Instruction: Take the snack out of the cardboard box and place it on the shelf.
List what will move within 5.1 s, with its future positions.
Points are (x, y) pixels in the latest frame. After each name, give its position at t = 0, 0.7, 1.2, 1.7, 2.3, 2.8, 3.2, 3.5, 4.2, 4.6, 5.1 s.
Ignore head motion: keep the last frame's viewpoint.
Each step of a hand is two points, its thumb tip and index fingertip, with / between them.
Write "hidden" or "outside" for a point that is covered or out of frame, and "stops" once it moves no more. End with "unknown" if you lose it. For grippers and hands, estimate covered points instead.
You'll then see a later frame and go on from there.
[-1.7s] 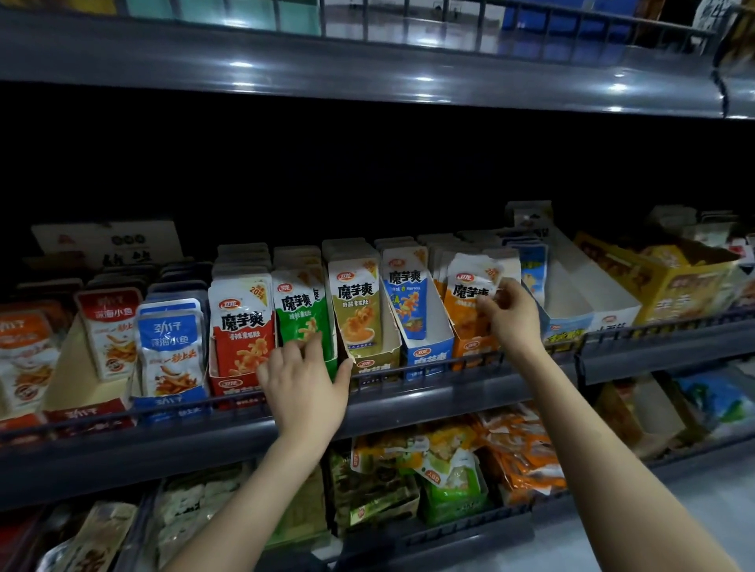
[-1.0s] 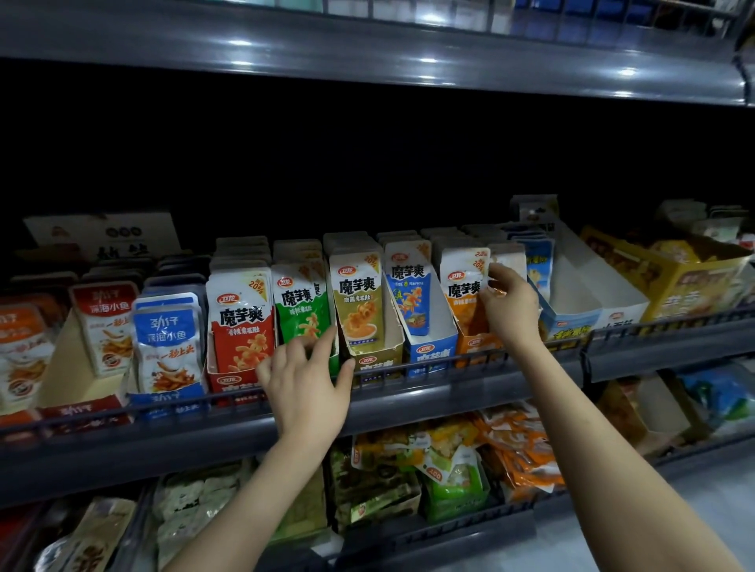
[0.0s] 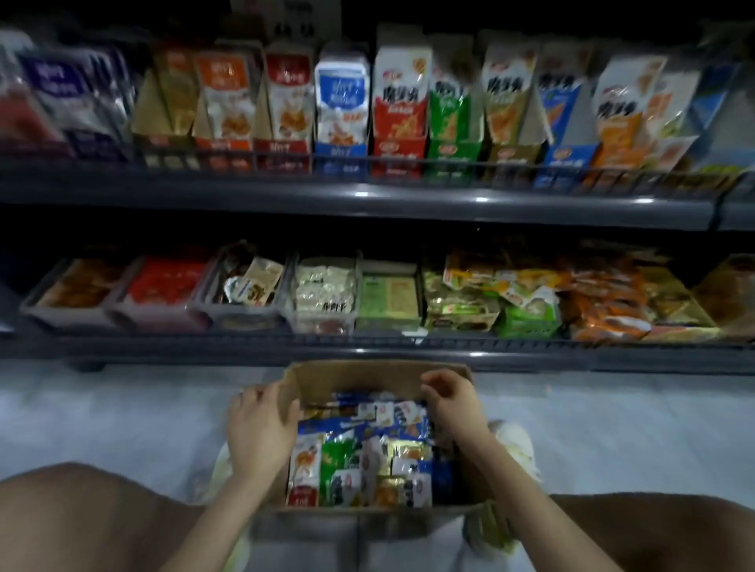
green and white snack packet: hidden (352, 451) (365, 418) (304, 444) (311, 432) (299, 428) (309, 430) (265, 411) (274, 415) hidden hidden
green and white snack packet: hidden hidden (351, 449) (351, 449) (352, 447) (362, 446) (323, 456) (283, 429) (294, 434) (293, 432) (374, 367)
green and white snack packet: hidden (344, 485) (344, 485) (344, 485) (344, 485) (344, 485) (344, 485) (344, 485) (347, 462) (384, 454) (406, 403)
left hand: (295, 407)/(283, 403) (291, 445)/(268, 426) (310, 432)/(294, 406) (312, 435)/(300, 425) (314, 426)/(305, 418) (297, 418)/(295, 413) (318, 456)/(310, 441) (279, 424)/(271, 418) (289, 429)/(281, 420) (287, 424)/(285, 414) (373, 368)/(371, 358)
right hand: (422, 386)/(419, 381) (378, 457)/(377, 453) (383, 427)/(382, 430) (385, 455)/(390, 446) (369, 459)/(377, 453) (395, 428)/(399, 428) (350, 430)/(348, 425) (370, 460)/(367, 454) (373, 442)/(374, 444) (412, 418)/(414, 415) (428, 334)/(437, 337)

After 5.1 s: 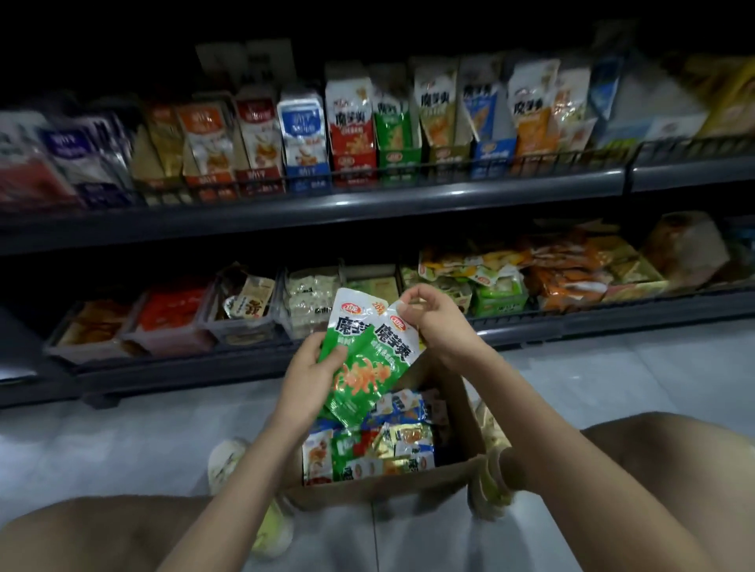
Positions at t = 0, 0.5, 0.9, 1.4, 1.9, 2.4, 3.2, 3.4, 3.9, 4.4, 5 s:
green and white snack packet: (349, 336) (378, 231) (395, 181) (341, 153) (331, 146) (327, 145) (333, 150) (333, 151) (332, 152) (333, 152) (343, 138)
green and white snack packet: (377, 360) (418, 253) (433, 191) (435, 51) (395, 115) (387, 110) (384, 110) (383, 110) (380, 98) (380, 100) (360, 55)
left hand: (351, 340)/(348, 334) (384, 249)/(384, 237) (401, 190)/(403, 187) (335, 137)/(335, 141) (325, 129)/(311, 130) (322, 128)/(302, 129) (329, 135)/(305, 139) (329, 136)/(305, 140) (328, 139)/(304, 143) (329, 138)/(308, 141) (342, 124)/(328, 120)
right hand: (391, 308)/(397, 309) (425, 246)/(434, 232) (446, 193)/(456, 168) (452, 66)/(467, 49) (406, 126)/(416, 98) (407, 125)/(408, 93) (389, 124)/(395, 89) (391, 123)/(388, 79) (393, 109)/(395, 74) (400, 128)/(398, 89) (368, 91)/(380, 68)

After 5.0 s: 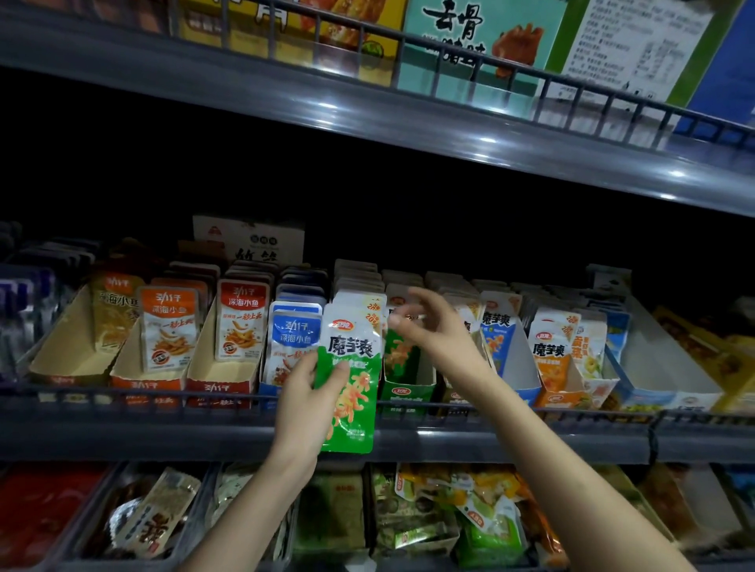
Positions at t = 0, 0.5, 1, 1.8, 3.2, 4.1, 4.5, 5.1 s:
green and white snack packet: (349, 377) (445, 309) (409, 342) stops
left hand: (350, 356)/(331, 336) (331, 375)/(305, 358) (311, 391)/(263, 371) (308, 392)/(268, 370) outside outside outside outside
right hand: (389, 321)/(404, 290) (456, 296)/(474, 274) (410, 321)/(423, 291) (423, 339)/(436, 305) outside outside outside outside

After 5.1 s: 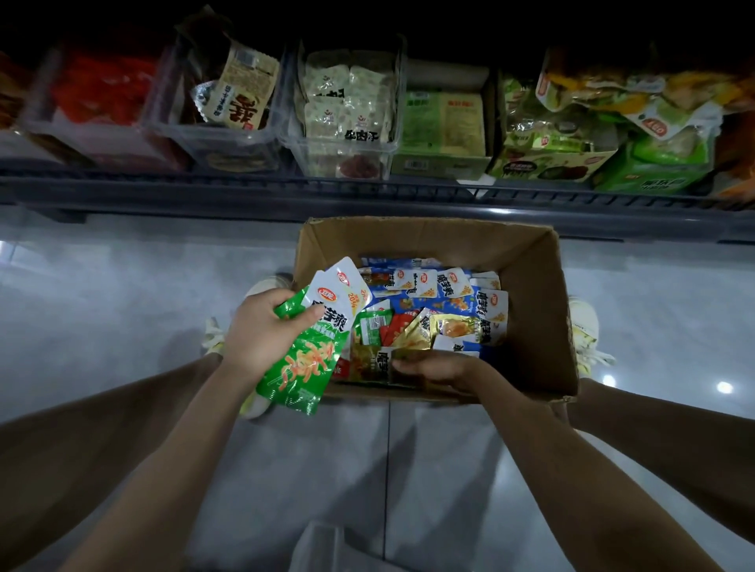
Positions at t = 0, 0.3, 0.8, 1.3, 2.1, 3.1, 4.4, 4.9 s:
bunch of green and white snack packets: (314, 342) (316, 338) (339, 353) (343, 341) outside hidden hidden hidden
left hand: (325, 307)/(311, 313) (328, 304)/(314, 311) (348, 311)/(335, 313) (340, 299)/(334, 306) outside unknown
right hand: (391, 361)/(388, 362) (386, 380)/(384, 382) (419, 403)/(409, 393) (502, 328)/(501, 335) outside unknown

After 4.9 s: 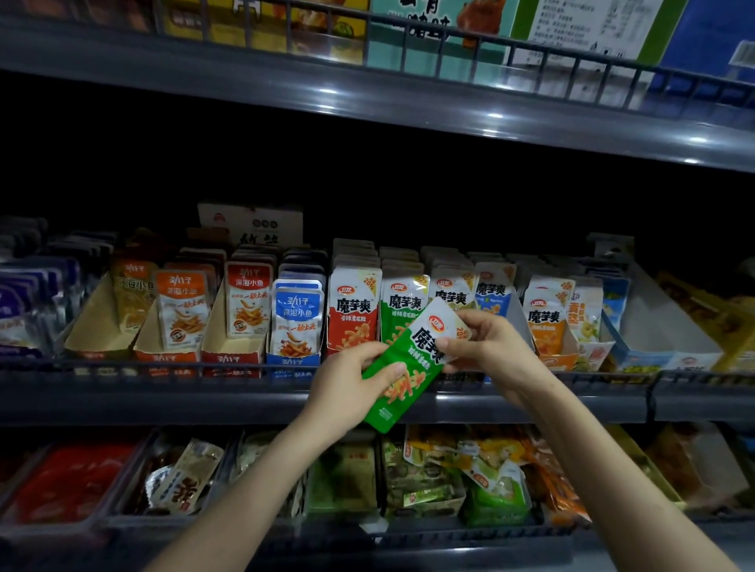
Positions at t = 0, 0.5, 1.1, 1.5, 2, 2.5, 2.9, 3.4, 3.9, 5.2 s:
bunch of green and white snack packets: (413, 364) (414, 302) (406, 320) stops
left hand: (403, 363)/(401, 350) (343, 344)/(316, 333) (342, 346)/(319, 335) (307, 432)/(296, 420) outside outside outside outside outside outside
right hand: (433, 345)/(431, 329) (428, 276)/(432, 255) (426, 309)/(431, 279) (454, 430)/(454, 406) outside outside outside outside outside outside

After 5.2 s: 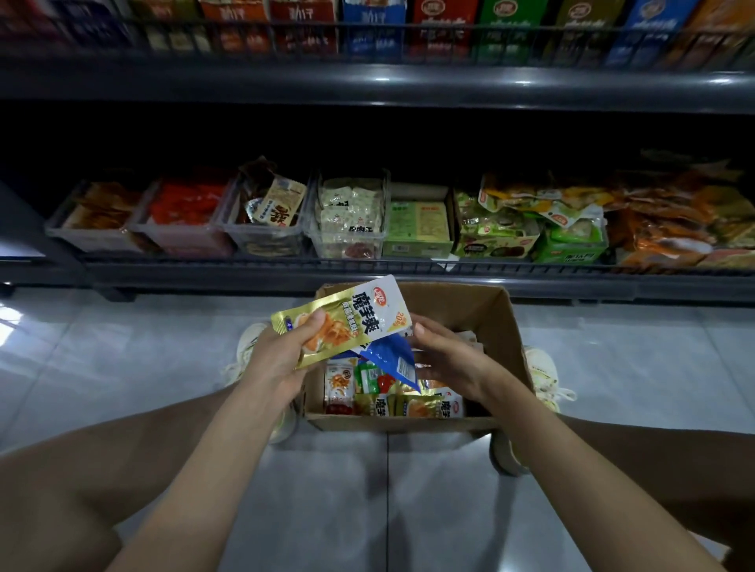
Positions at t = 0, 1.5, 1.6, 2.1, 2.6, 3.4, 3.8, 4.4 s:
gold and white snack packet: (344, 321) (334, 360) (311, 356) (312, 297) (344, 286) (413, 43) outside outside
blue and white snack packet: (389, 356) (397, 308) (404, 285) (348, 336) (377, 340) outside outside outside
left hand: (329, 315)/(325, 317) (342, 343)/(339, 337) (316, 338)/(317, 334) (342, 322)/(338, 303) (365, 309)/(357, 286) (427, 45)/(417, 19) outside outside
right hand: (403, 327)/(393, 321) (423, 291)/(418, 288) (435, 277)/(431, 275) (413, 338)/(392, 316) (392, 301)/(404, 288) outside outside outside

